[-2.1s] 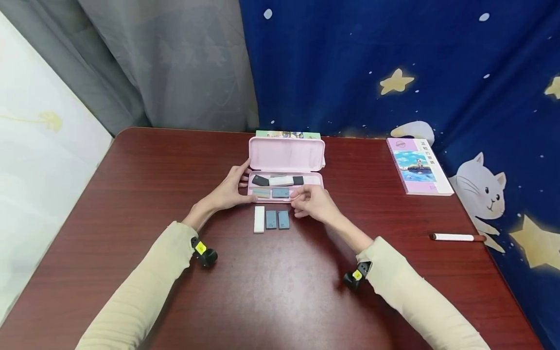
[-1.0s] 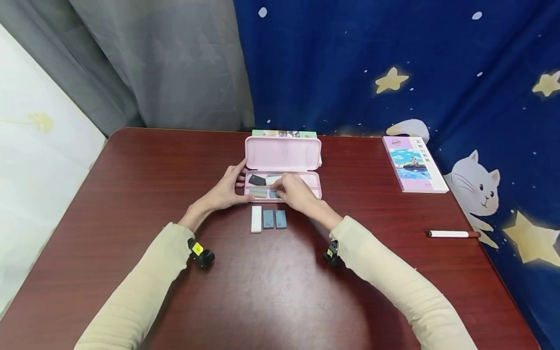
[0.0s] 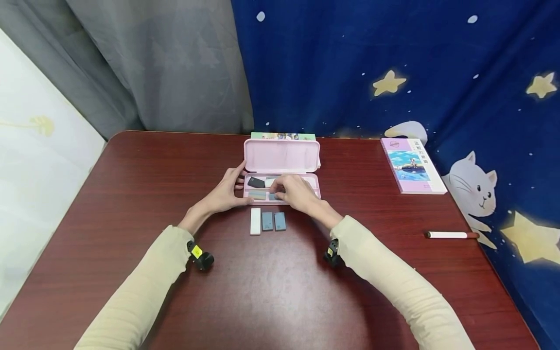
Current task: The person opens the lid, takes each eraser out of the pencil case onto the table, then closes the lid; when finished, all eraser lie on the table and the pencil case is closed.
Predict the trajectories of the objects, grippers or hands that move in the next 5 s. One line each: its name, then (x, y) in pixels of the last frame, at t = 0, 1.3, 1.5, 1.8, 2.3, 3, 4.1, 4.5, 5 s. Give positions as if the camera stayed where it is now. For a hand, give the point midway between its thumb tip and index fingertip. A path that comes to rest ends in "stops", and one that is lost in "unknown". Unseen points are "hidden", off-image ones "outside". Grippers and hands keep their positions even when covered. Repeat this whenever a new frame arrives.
blue eraser: (275, 196) (291, 187) (293, 190) (296, 197) (295, 214) (292, 218) stops
right hand: (268, 193) (285, 182) (289, 184) (292, 192) (292, 209) (287, 213) stops

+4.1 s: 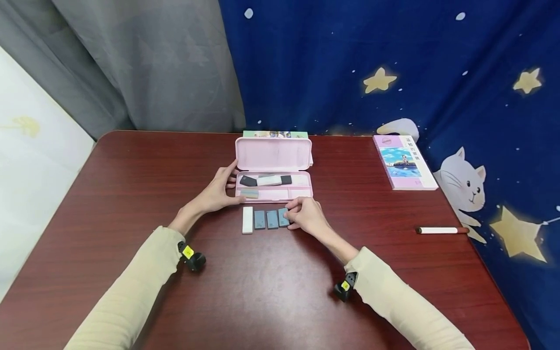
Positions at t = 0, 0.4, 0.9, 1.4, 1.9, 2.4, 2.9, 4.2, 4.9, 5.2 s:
white eraser: (269, 180) (269, 180) (269, 180) (269, 180) (269, 180) (269, 180) (263, 180) (277, 175) (288, 185) (294, 197)
right hand: (279, 212) (279, 213) (278, 213) (279, 212) (280, 200) (264, 176) (260, 175) (276, 165) (286, 180) (292, 191)

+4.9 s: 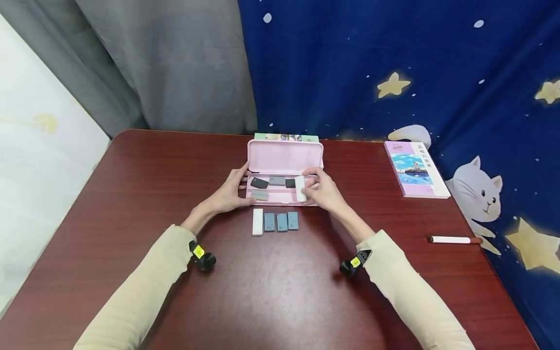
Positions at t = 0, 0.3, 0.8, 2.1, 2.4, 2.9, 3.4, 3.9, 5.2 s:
white eraser: (300, 189) (306, 201) (306, 220) (306, 221) (306, 222) (304, 221) (299, 223) stops
right hand: (298, 183) (303, 195) (302, 213) (301, 217) (301, 216) (301, 216) (285, 189) (253, 191) (246, 192)

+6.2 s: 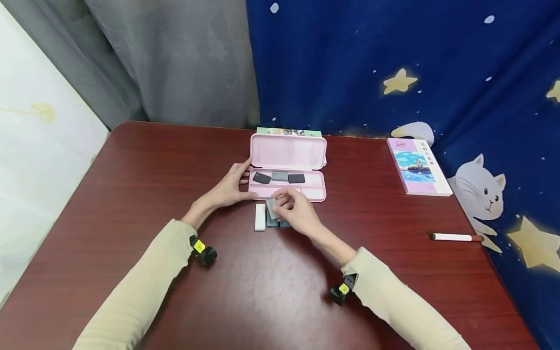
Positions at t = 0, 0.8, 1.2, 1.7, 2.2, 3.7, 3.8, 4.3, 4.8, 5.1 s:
gray eraser with orange stripe: (272, 208) (265, 244) stops
right hand: (266, 204) (261, 240) (261, 240) (261, 239) (261, 241) (289, 172) (288, 173) (287, 177) (289, 176) (291, 171)

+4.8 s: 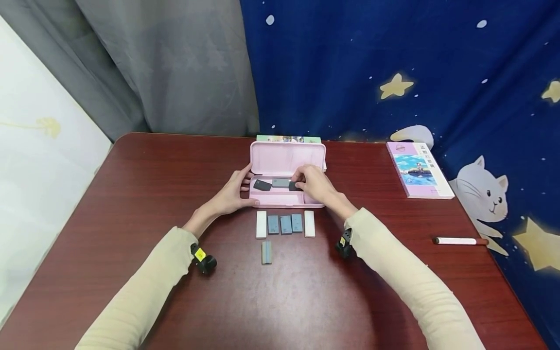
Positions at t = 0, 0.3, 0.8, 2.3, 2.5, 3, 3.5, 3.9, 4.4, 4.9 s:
black eraser: (295, 187) (296, 182) (299, 192) (282, 250) stops
right hand: (290, 183) (292, 177) (295, 187) (279, 246) (279, 247) (280, 215) (262, 179) (255, 183) (253, 184) (260, 175)

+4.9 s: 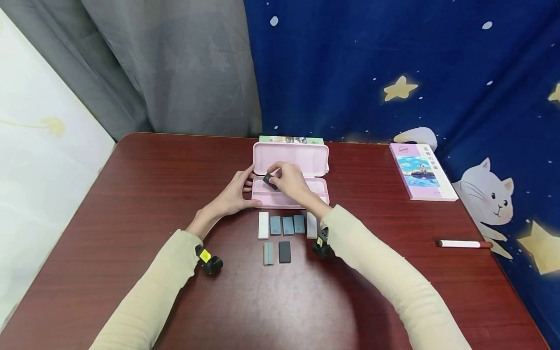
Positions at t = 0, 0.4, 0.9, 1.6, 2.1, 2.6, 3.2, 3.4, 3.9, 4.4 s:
black eraser: (270, 181) (284, 194) (296, 225) (298, 251) stops
right hand: (263, 176) (276, 188) (291, 220) (293, 247) (294, 247) (293, 249) (295, 235) (294, 215) (280, 181) (273, 183)

